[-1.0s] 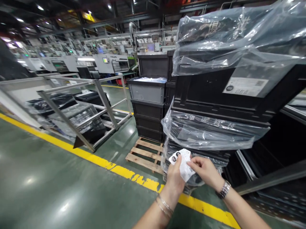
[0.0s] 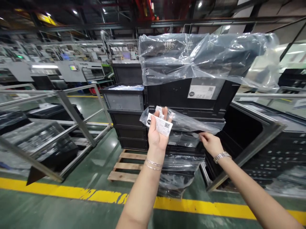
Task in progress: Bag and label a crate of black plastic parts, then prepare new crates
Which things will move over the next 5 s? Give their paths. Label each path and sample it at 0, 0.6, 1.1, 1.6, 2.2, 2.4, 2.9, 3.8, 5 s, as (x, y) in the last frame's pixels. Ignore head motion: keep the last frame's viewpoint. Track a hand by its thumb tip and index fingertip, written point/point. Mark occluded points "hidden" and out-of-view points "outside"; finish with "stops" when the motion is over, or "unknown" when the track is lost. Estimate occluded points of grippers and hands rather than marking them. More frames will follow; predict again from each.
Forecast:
bunch of white paper labels: (160, 123) (152, 144) (148, 177) (148, 189) (142, 183) (150, 177) (144, 168) (137, 220) (149, 212)
small white paper tag: hidden hidden hidden hidden (164, 178) (162, 178) (164, 174) (167, 168) (171, 165)
clear plastic crate liner bag: (184, 121) (187, 131) (187, 131) (187, 131) (187, 131) (187, 131) (162, 127) (171, 149) (159, 160)
left hand: (152, 116)/(158, 113) (147, 136)/(152, 135) (144, 168)/(149, 166) (145, 181)/(151, 177) (141, 176)/(145, 175) (147, 172)/(150, 171) (139, 163)/(143, 163) (135, 215)/(138, 212) (148, 205)/(151, 204)
right hand: (201, 136)/(199, 135) (193, 139)/(194, 139) (175, 182)/(180, 189) (152, 180)/(157, 184) (163, 178)/(165, 180) (162, 176)/(164, 178) (167, 167)/(168, 164) (164, 168)/(169, 167) (170, 169)/(174, 167)

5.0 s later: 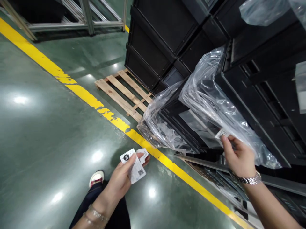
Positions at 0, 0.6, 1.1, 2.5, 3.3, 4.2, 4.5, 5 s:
bunch of white paper labels: (135, 165) (132, 167) (128, 167) (137, 164) (141, 161) (139, 161) (139, 161) (142, 164)
small white paper tag: (222, 135) (211, 131) (217, 130) hidden hidden hidden hidden hidden
small white paper tag: hidden hidden hidden (147, 157) (152, 151) (147, 152) (146, 152) (149, 153)
left hand: (138, 155)/(142, 154) (135, 157)/(139, 156) (131, 157)/(135, 155) (136, 158)/(142, 154) (140, 153)/(145, 151) (139, 157)/(144, 151) (142, 158)/(145, 153) (142, 158)/(147, 154)
right hand: (220, 140)/(221, 141) (210, 134)/(210, 137) (217, 137)/(219, 135) (147, 159)/(149, 164) (151, 155)/(153, 157) (145, 156)/(149, 159) (144, 156)/(147, 161) (146, 158)/(149, 161)

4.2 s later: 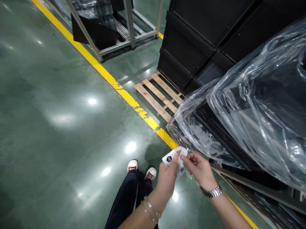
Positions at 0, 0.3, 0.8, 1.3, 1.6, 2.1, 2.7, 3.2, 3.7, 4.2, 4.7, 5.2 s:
bunch of white paper labels: (176, 160) (176, 160) (179, 164) (178, 162) (175, 162) (174, 160) (165, 156) (158, 152) (152, 150) (156, 152) (158, 147) (183, 146)
small white paper tag: (184, 153) (183, 153) (185, 154) (187, 154) (188, 155) (195, 158) (195, 140) (192, 147) (189, 154) (169, 152) (165, 155) (203, 162)
clear plastic crate liner bag: (198, 130) (198, 130) (198, 130) (198, 130) (198, 130) (198, 130) (198, 130) (200, 130) (204, 134) stops
left hand: (176, 156)/(180, 151) (180, 158)/(181, 153) (179, 158)/(184, 154) (178, 154)/(182, 153) (176, 154)/(181, 153) (175, 151)/(180, 151) (167, 149)/(170, 148) (159, 146)/(163, 145) (152, 144)/(156, 144) (156, 145)/(162, 145) (158, 142)/(163, 141) (183, 138)/(186, 138)
right hand: (182, 156)/(186, 161) (182, 157)/(183, 162) (183, 159)/(185, 163) (186, 156)/(188, 162) (187, 155)/(187, 158) (193, 158)/(192, 161) (193, 144)/(193, 142) (211, 151)/(213, 147) (186, 154)/(186, 155) (167, 153)/(166, 151) (163, 155)/(166, 159) (192, 158)/(192, 165)

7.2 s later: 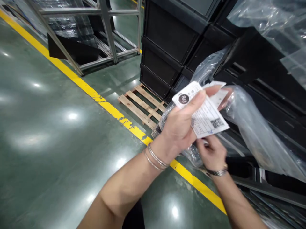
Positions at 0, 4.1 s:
bunch of white paper labels: (202, 111) (146, 160)
left hand: (206, 95)/(224, 94) (149, 151)/(153, 151)

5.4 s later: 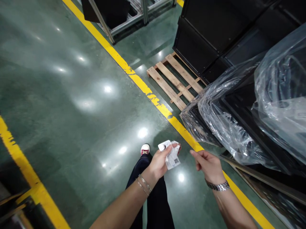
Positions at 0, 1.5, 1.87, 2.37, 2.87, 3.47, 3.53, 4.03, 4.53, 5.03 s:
bunch of white paper labels: (170, 155) (172, 155) (173, 153) (179, 148) (198, 121) (204, 121) (204, 120) (203, 120) (209, 125) (208, 129)
small white paper tag: hidden hidden hidden (188, 143) (199, 131) (226, 128) (226, 128) (232, 140) (237, 142) (235, 140)
clear plastic crate liner bag: (225, 127) (225, 127) (225, 127) (225, 127) (225, 127) (234, 133) (234, 132) (236, 133) (240, 138) (241, 141)
left hand: (172, 145)/(176, 144) (175, 148)/(179, 146) (175, 145)/(177, 144) (182, 142)/(185, 141) (198, 118)/(201, 118) (208, 115)/(213, 121) (207, 116)/(212, 123) (207, 116)/(212, 120) (212, 122)/(220, 121) (213, 125)/(220, 127)
right hand: (193, 150)/(196, 159) (187, 149)/(185, 151) (192, 148)/(189, 145) (188, 145)/(187, 149) (197, 131)/(197, 133) (226, 130)/(230, 130) (226, 131)/(231, 130) (231, 141)/(237, 142) (236, 146)/(240, 146) (235, 144)/(237, 144)

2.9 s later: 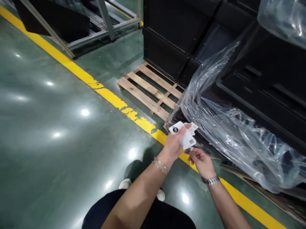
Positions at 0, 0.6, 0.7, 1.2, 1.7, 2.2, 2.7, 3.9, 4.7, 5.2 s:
bunch of white paper labels: (185, 135) (200, 137) (199, 137) (195, 135) (211, 145) (218, 163) (219, 161) (215, 164) (169, 154) hidden
small white paper tag: (191, 149) (234, 137) (234, 137) (250, 157) (259, 160) (258, 159) (295, 175) (233, 136) hidden hidden
clear plastic crate liner bag: (234, 130) (260, 163) (259, 162) (260, 164) (279, 174) outside outside outside hidden hidden
left hand: (184, 129)/(189, 127) (205, 119)/(231, 135) (204, 122)/(232, 143) (202, 124)/(224, 133) (219, 136)/(240, 130) (236, 151)/(264, 155) (235, 152)/(253, 155) (225, 146)/(261, 161) (169, 145)/(176, 141) unknown
right hand: (189, 151)/(189, 153) (236, 142)/(241, 138) (236, 142)/(242, 139) (252, 161)/(261, 160) (263, 169)/(268, 167) (263, 166)/(264, 165) (288, 182)/(289, 181) (236, 142)/(237, 140) unknown

